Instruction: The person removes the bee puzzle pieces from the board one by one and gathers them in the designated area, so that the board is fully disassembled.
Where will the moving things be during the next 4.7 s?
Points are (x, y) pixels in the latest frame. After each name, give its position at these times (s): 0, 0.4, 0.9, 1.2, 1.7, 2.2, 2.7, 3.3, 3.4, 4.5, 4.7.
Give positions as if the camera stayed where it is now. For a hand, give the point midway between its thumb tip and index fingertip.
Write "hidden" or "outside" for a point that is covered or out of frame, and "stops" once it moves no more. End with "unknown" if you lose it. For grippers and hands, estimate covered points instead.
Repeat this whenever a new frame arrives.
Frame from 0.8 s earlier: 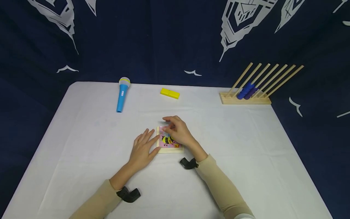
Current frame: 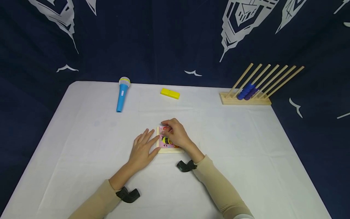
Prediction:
pink corner puzzle piece with red mark: (162, 130) (163, 129) (163, 129) (164, 128) (193, 123) stops
right hand: (166, 128) (166, 129) (166, 129) (168, 126) (197, 120) (197, 122) (196, 120) (196, 116) (193, 117) (173, 126) (173, 127)

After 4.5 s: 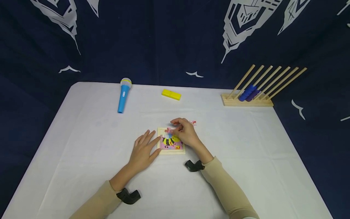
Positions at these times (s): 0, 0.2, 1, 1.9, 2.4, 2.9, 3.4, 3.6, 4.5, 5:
pink edge puzzle piece with red and blue marks: (170, 131) (170, 131) (171, 130) (171, 131) (192, 119) (203, 122) stops
right hand: (175, 127) (174, 128) (174, 130) (175, 130) (197, 118) (208, 120) (208, 121) (208, 121) (199, 121) (184, 125)

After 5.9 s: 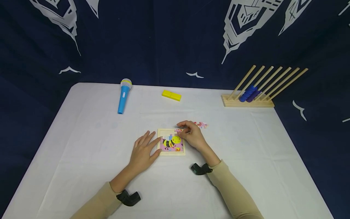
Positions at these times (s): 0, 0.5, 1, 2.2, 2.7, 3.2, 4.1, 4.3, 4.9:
pink corner puzzle piece with yellow tab: (178, 131) (179, 131) (179, 132) (205, 118) (213, 124) stops
right hand: (182, 130) (181, 131) (182, 132) (209, 117) (218, 122) (217, 122) (198, 123) (186, 126) (171, 133)

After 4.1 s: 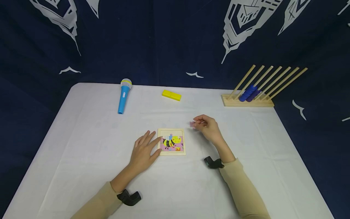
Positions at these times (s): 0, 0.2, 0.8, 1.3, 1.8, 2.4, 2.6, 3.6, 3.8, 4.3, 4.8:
pink puzzle piece with bee tail: (165, 139) (165, 139) (165, 139) (165, 139) (164, 139) (164, 139) (164, 139) (165, 139) (165, 139) (165, 139) (191, 122)
right hand: (198, 122) (186, 125) (171, 133) (169, 137) (169, 139) (169, 139) (169, 139) (170, 137) (170, 137) (171, 136) (197, 120)

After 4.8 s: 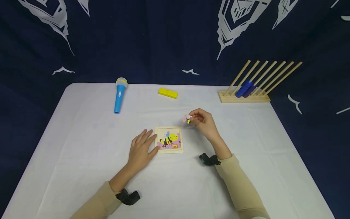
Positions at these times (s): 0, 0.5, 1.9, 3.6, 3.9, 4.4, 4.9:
pink puzzle piece with bee tail: (187, 119) (192, 126) hidden (192, 130) stops
right hand: (193, 117) (198, 124) (181, 129) (170, 138) (170, 138) stops

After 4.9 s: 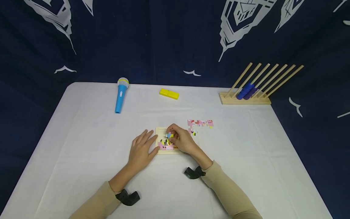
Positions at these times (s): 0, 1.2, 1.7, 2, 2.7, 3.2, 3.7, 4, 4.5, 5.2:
puzzle piece with blue wing and bee stripes: (170, 137) (170, 137) (169, 137) (169, 137) (170, 136) (170, 135) (170, 136) (170, 135) (180, 124) (203, 131)
right hand: (172, 136) (172, 138) (172, 138) (172, 137) (172, 136) (172, 137) (172, 136) (171, 135) (183, 124) (209, 130)

